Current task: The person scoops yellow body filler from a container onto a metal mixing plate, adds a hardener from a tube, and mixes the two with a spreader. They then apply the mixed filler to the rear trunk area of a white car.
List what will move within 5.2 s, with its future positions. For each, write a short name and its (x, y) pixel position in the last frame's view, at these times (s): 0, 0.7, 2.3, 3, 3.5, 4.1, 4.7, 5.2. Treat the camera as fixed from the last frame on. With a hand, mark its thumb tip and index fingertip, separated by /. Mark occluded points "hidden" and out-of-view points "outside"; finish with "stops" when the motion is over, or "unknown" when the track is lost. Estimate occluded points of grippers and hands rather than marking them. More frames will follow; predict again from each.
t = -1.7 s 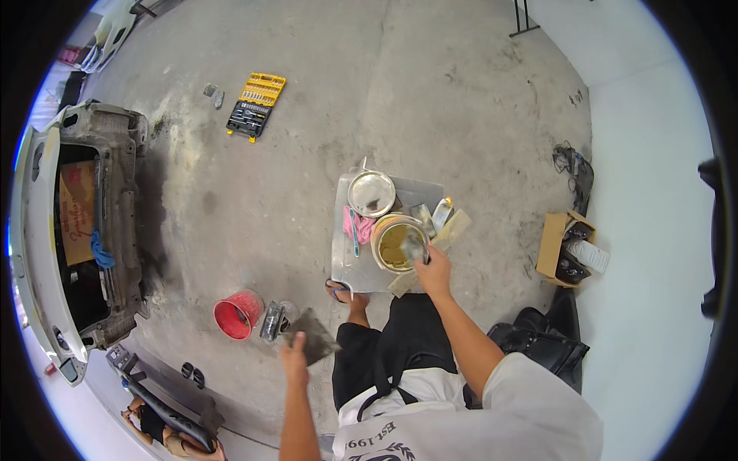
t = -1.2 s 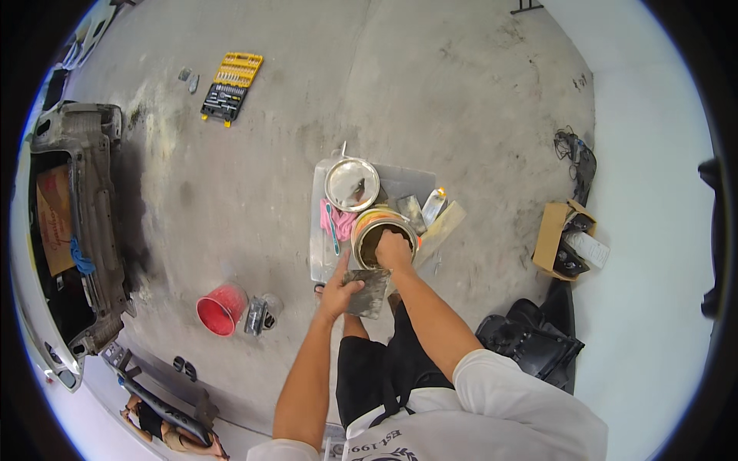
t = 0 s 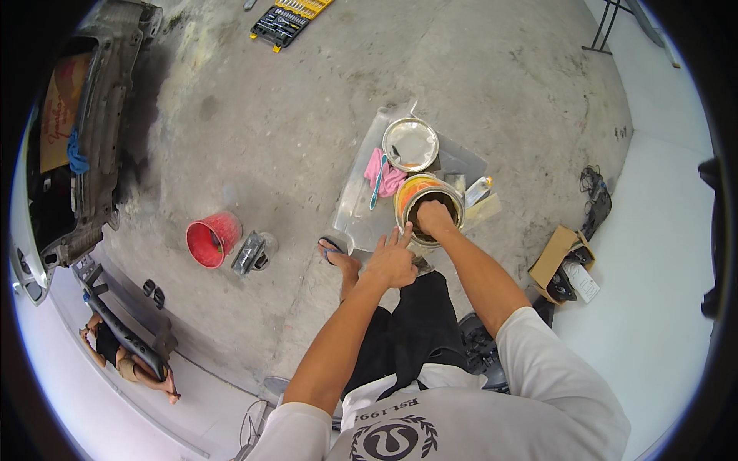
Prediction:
dark metal mixing plate: (417, 265) (400, 272) (404, 330) (411, 296) (413, 280) (447, 274) (335, 263) (290, 303)
gray metal spreader: hidden (431, 216) (455, 429) (477, 427) (466, 379) (543, 371) (470, 239) (438, 225)
left hand: (410, 271)/(407, 261) (390, 276)/(390, 266) (377, 325)/(393, 276) (379, 295)/(381, 241) (390, 275)/(403, 239) (415, 268)/(428, 235) (309, 267)/(312, 248) (272, 307)/(275, 293)
right hand: (422, 216)/(426, 216) (439, 219)/(440, 205) (497, 441)/(459, 454) (510, 444)/(503, 445) (492, 401)/(465, 407) (555, 398)/(557, 396) (466, 260)/(475, 250) (421, 238)/(436, 220)

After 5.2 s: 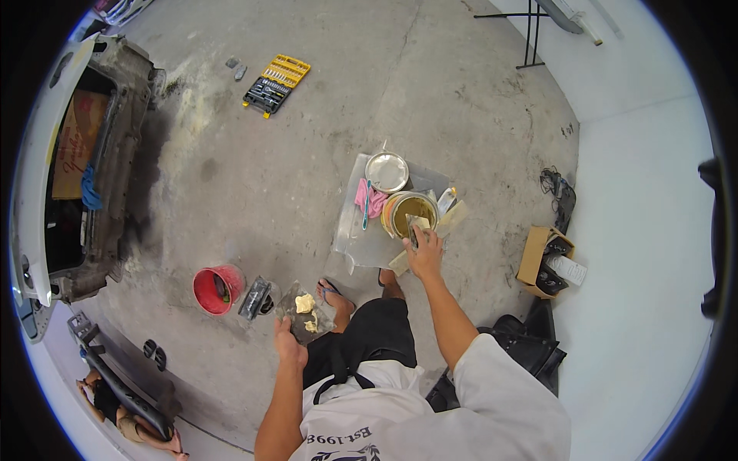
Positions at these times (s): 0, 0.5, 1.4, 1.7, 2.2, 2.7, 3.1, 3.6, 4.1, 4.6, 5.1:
dark metal mixing plate: (302, 313) (318, 316) (353, 305) (355, 305) stops
left hand: (286, 317)/(287, 306) (302, 319)/(303, 310) (337, 308)/(330, 305) (338, 308)/(331, 303) (340, 310)/(332, 308) (341, 312)/(335, 310) (343, 312)/(336, 309) (342, 314)/(336, 311) (342, 314)/(336, 310) stops
right hand: (406, 243)/(415, 226) (431, 250)/(423, 230) (432, 257)/(425, 237) (423, 255)/(419, 235) (421, 255)/(419, 237) (420, 254)/(420, 237) (421, 254)/(420, 238) (421, 253)/(420, 238) (423, 253)/(420, 236) (427, 218)/(425, 213) (426, 225)/(424, 217)

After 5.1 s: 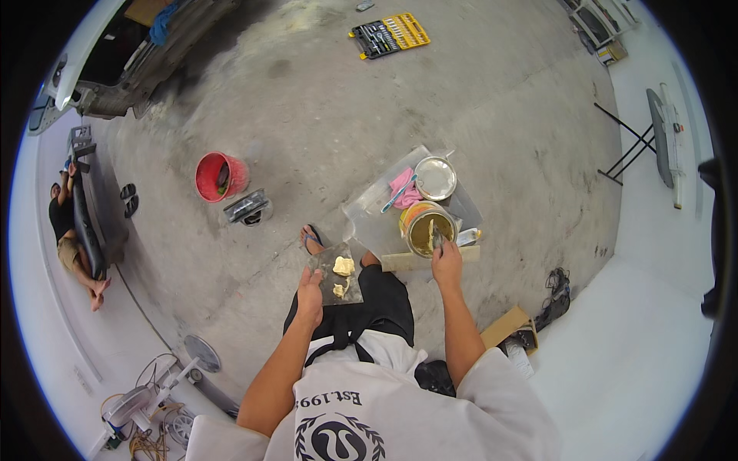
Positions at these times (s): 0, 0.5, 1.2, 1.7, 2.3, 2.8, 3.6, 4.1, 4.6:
dark metal mixing plate: (337, 274) (342, 268) (463, 252) (485, 250) (456, 217) (455, 204) (355, 241) (364, 252) (475, 245)
gray metal spreader: (437, 239) (437, 244) (492, 300) (510, 296) (513, 278) (465, 272) (446, 250) (454, 255) (527, 285)
left hand: (317, 271)/(316, 263) (325, 264)/(329, 253) (443, 243)/(450, 230) (461, 242)/(466, 221) (431, 221)/(432, 196) (422, 210)/(421, 180) (333, 237)/(332, 222) (342, 248)/(345, 235) (458, 235)/(457, 216)
right hand: (439, 248)/(441, 240) (440, 257)/(445, 249) (490, 321)/(496, 315) (505, 318)/(508, 298) (505, 329)/(498, 296) (470, 312)/(457, 282) (433, 273)/(444, 252) (445, 280)/(453, 260) (534, 314)/(538, 280)

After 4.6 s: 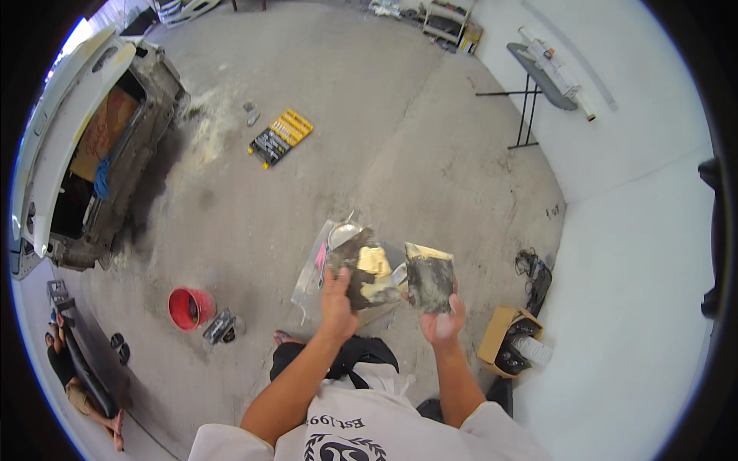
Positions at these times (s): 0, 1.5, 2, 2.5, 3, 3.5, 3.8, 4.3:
dark metal mixing plate: (363, 271) (395, 202) (429, 199) (442, 261) (452, 205) (471, 200) (475, 200) (422, 184)
gray metal spreader: (430, 278) (488, 241) (496, 261) (500, 244) (507, 236) (495, 259) (511, 285) (523, 238)
left hand: (342, 270)/(340, 257) (374, 195)/(368, 178) (406, 190)/(399, 172) (424, 238)/(430, 232) (426, 189)/(422, 173) (443, 179)/(439, 161) (451, 178)/(447, 162) (401, 163)/(411, 137)
right hand: (451, 297)/(441, 269) (493, 257)/(500, 242) (501, 271)/(513, 250) (504, 262)/(500, 240) (493, 256)/(500, 237) (486, 280)/(491, 262) (502, 296)/(514, 271) (520, 288)/(522, 244)

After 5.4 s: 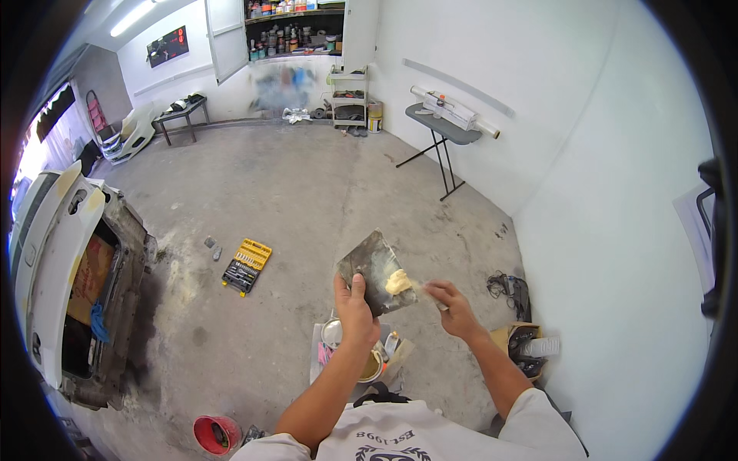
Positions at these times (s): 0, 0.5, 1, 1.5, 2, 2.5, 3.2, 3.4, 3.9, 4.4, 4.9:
dark metal mixing plate: (377, 274) (365, 294) (345, 355) (352, 358) (364, 310) (370, 319) (377, 322) (382, 313) (379, 315) (393, 318) (360, 308)
gray metal spreader: (429, 295) (445, 293) (327, 335) (333, 342) (337, 277) (342, 275) (352, 281) (365, 276) (351, 270) (370, 274) (332, 261)
white hardener tube with yellow nozzle: (391, 343) (391, 343) (391, 343) (393, 331) (419, 307) (421, 317) (409, 319) (409, 314) (437, 307) (437, 312) (457, 320)
left hand: (358, 277)/(352, 262) (346, 295)/(351, 288) (331, 351)/(331, 346) (336, 356)/(336, 352) (343, 299)/(347, 294) (350, 308)/(347, 298) (361, 316)/(357, 306) (369, 313)/(367, 300) (360, 308)/(358, 296) (378, 313)/(375, 300) (344, 305)/(343, 294)
right hand: (433, 297)/(426, 279) (449, 295)/(448, 291) (387, 349)/(389, 350) (385, 334)/(399, 330) (421, 323)/(419, 296) (430, 329)/(422, 302) (422, 334)/(415, 307) (420, 330)/(418, 303) (437, 323)/(441, 293) (436, 329)/(442, 297) (453, 336)/(460, 308)

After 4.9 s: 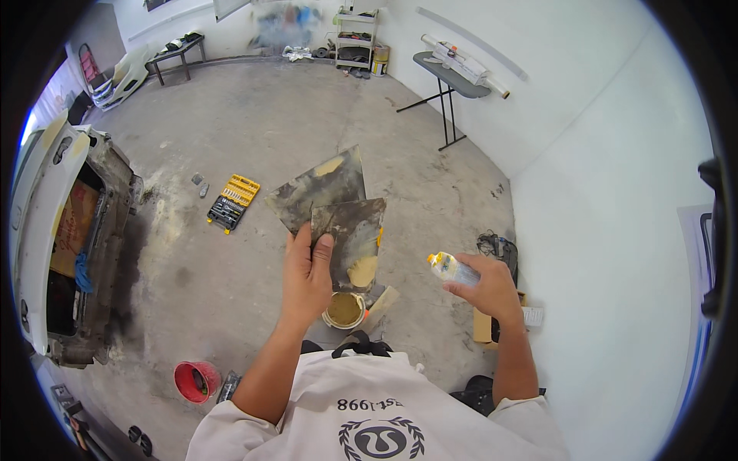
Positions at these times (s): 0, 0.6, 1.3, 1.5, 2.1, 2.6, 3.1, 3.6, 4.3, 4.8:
dark metal mixing plate: (349, 243) (383, 271) (384, 268) (363, 274) (364, 278) (364, 278) (358, 275) (365, 276) stops
gray metal spreader: (322, 187) (364, 214) (368, 234) (347, 223) (355, 230) (348, 229) (344, 226) (349, 224) (359, 231) (364, 233)
white hardener tube with yellow nozzle: (454, 270) (441, 274) (439, 277) (432, 268) (419, 259) (428, 269) (413, 288) (414, 281) (422, 258) (418, 261)
left hand: (330, 238)/(331, 226) (364, 259)/(366, 246) (364, 271)/(363, 258) (345, 257)/(349, 251) (350, 262)/(353, 254) (344, 263)/(350, 252) (340, 263)/(343, 251) (345, 262)/(348, 254) (350, 266)/(351, 257) (353, 270)/(352, 257)
right hand: (449, 287)/(458, 258) (448, 284)/(444, 267) (446, 261)/(428, 276) (436, 277)/(434, 261) (419, 278)/(422, 246) (431, 273)/(424, 263) (408, 290)/(403, 285) (410, 289)/(413, 280) (426, 267)/(425, 256) (426, 270)/(424, 263)

